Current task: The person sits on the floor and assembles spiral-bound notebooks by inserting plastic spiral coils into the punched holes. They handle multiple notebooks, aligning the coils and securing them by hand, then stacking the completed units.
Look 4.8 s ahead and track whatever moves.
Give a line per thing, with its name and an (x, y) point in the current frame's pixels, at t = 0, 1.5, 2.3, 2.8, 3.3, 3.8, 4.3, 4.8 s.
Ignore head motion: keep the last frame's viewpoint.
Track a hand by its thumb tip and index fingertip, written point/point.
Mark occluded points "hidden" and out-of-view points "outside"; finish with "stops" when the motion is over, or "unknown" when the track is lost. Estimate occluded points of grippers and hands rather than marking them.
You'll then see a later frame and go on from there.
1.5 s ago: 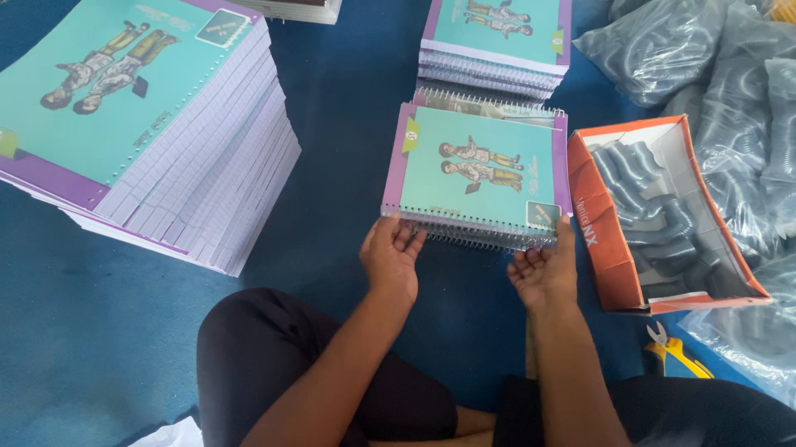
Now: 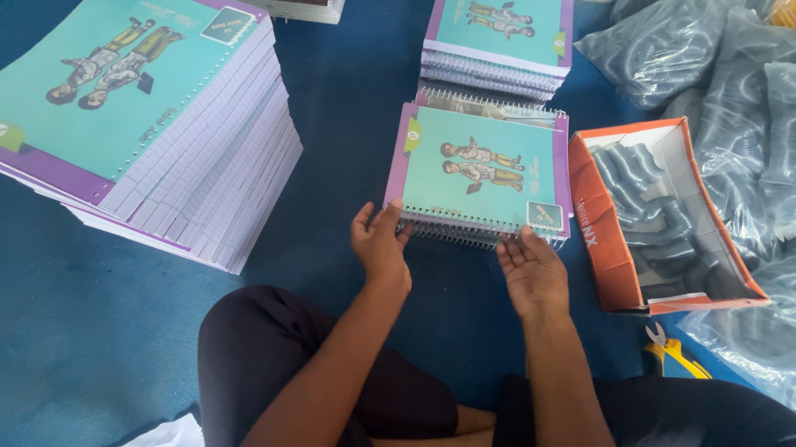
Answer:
left hand: (396, 205)/(374, 203) (403, 210)/(410, 212) (429, 210)/(428, 227) (429, 210)/(428, 226) (428, 212)/(428, 227) (399, 216)/(401, 209) (402, 206)/(400, 219) (410, 207)/(408, 216)
right hand: (525, 228)/(523, 229) (546, 225)/(530, 227) (567, 231)/(544, 236) (568, 234)/(542, 248) (566, 232)/(550, 241) (552, 234)/(543, 225) (552, 230)/(534, 228) (543, 218)/(523, 232)

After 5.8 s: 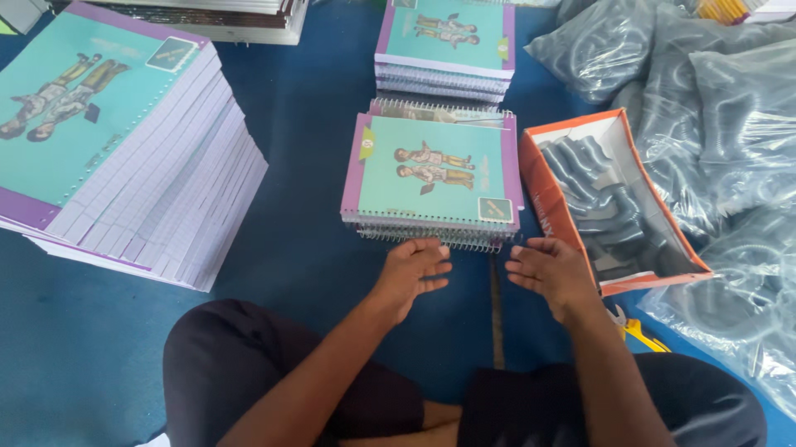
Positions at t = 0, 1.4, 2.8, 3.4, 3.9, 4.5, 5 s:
left hand: (441, 250)/(441, 245) (510, 242)/(515, 225) (517, 242)/(528, 218) (513, 264)/(529, 242) (510, 255)/(521, 235) (509, 258)/(524, 236) (504, 268)/(520, 240)
right hand: (521, 248)/(525, 242) (521, 241)/(514, 235) (521, 236)/(512, 230) (526, 235)/(516, 235) stops

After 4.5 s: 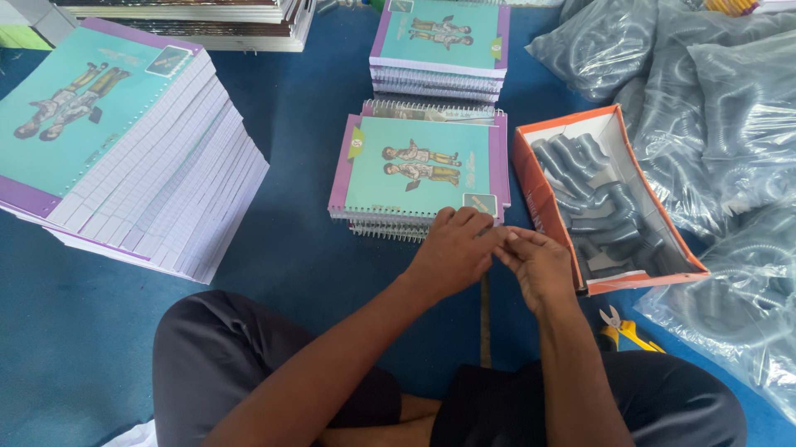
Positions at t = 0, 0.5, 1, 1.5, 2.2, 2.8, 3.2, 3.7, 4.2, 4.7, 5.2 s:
teal and purple spiral notebook: (418, 166) (419, 167) (419, 166) (416, 166) (419, 168) (418, 171) (402, 173) (374, 200) (375, 261) (373, 254) (368, 241)
left hand: (490, 253)/(503, 231) (485, 264)/(499, 235) (489, 236)/(499, 223) (485, 238)/(496, 220) (454, 249)/(461, 227) (394, 202)/(394, 209) (378, 184)/(359, 168) (371, 171)/(375, 138) (385, 241)/(400, 222) (402, 250)/(391, 224) (441, 228)/(445, 201)
right hand: (514, 233)/(505, 231) (514, 236)/(504, 234) (513, 233)/(506, 234) (509, 230)/(503, 234) (510, 235)/(504, 238) (503, 226)/(497, 227) (458, 250)/(453, 261) (487, 236)/(473, 248) (459, 243)/(475, 201) (455, 245)/(457, 225) (455, 231)/(464, 203)

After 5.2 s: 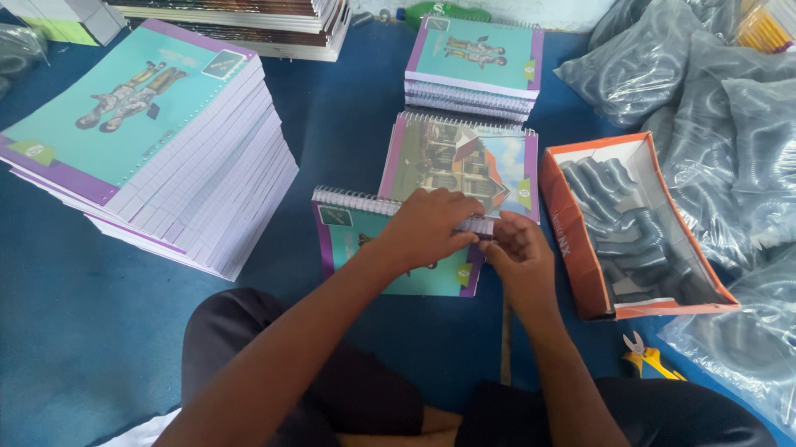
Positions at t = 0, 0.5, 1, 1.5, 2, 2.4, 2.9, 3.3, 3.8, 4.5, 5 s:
left hand: (475, 240)/(479, 214) (474, 231)/(480, 206) (474, 232)/(481, 212) (481, 214)/(476, 214) (484, 217)/(480, 216) (485, 219)/(481, 221) (478, 248)/(491, 225) (466, 240)/(483, 208) (473, 237)/(484, 217) (471, 234)/(487, 206) (466, 228)/(485, 221)
right hand: (488, 244)/(497, 217) (483, 228)/(480, 220) (487, 228)/(481, 224) (486, 228)/(482, 227) (487, 229)/(478, 227) (489, 224)/(484, 230) (498, 229)/(491, 226) (497, 226)/(489, 226) (500, 224)/(490, 225) (502, 223)/(493, 221) (503, 222)/(495, 222)

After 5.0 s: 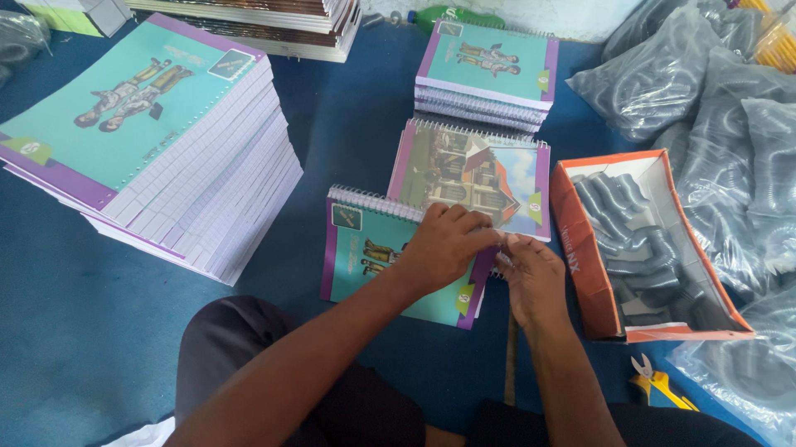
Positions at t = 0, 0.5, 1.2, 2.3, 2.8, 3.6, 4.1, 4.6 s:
teal and purple spiral notebook: (404, 262) (406, 264) (405, 265) (408, 265) (423, 254) (444, 261) stops
left hand: (476, 244)/(497, 238) (481, 252)/(503, 229) (484, 255)/(497, 229) (342, 214)/(325, 171) (361, 227)/(352, 209) (383, 252)/(378, 223) (375, 258)/(374, 237) (380, 257)/(379, 229)
right hand: (514, 238)/(506, 237) (513, 235)/(506, 243) (506, 238)/(502, 246) (477, 257)/(482, 246) (503, 260)/(511, 239) (495, 275)/(504, 251) (494, 282)/(502, 264) (526, 242)/(544, 212)

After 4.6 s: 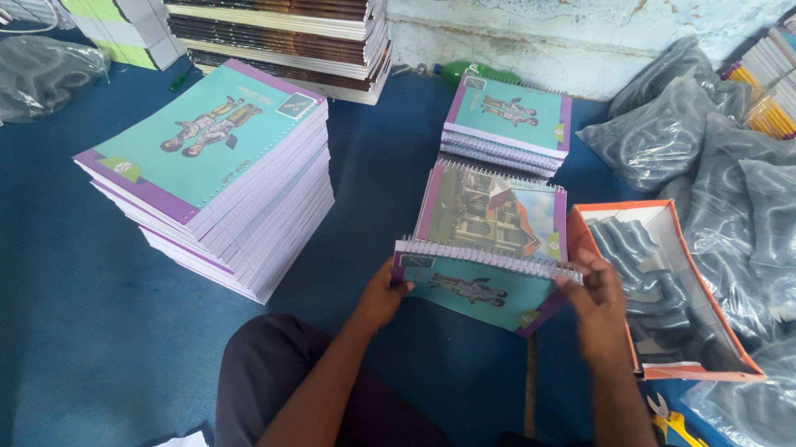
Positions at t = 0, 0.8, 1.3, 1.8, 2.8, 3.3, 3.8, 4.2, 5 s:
teal and purple spiral notebook: (478, 288) (470, 298) (476, 239) (500, 236) (494, 266) (493, 271) (499, 262) (513, 169) (516, 112)
left hand: (412, 285)/(412, 259) (411, 286)/(412, 263) (370, 265)/(415, 284) (402, 271)/(429, 262) (431, 286)/(416, 256) (425, 278)/(415, 265) (418, 262)/(420, 263) (443, 151)/(443, 153) (456, 98)/(457, 100)
right hand: (562, 278)/(577, 251) (461, 281)/(450, 254) (513, 225)/(518, 203) (541, 240)/(547, 221) (613, 268)/(567, 274) (572, 263)/(567, 276) (576, 277)/(567, 277) (588, 197)/(579, 198) (569, 129)/(563, 133)

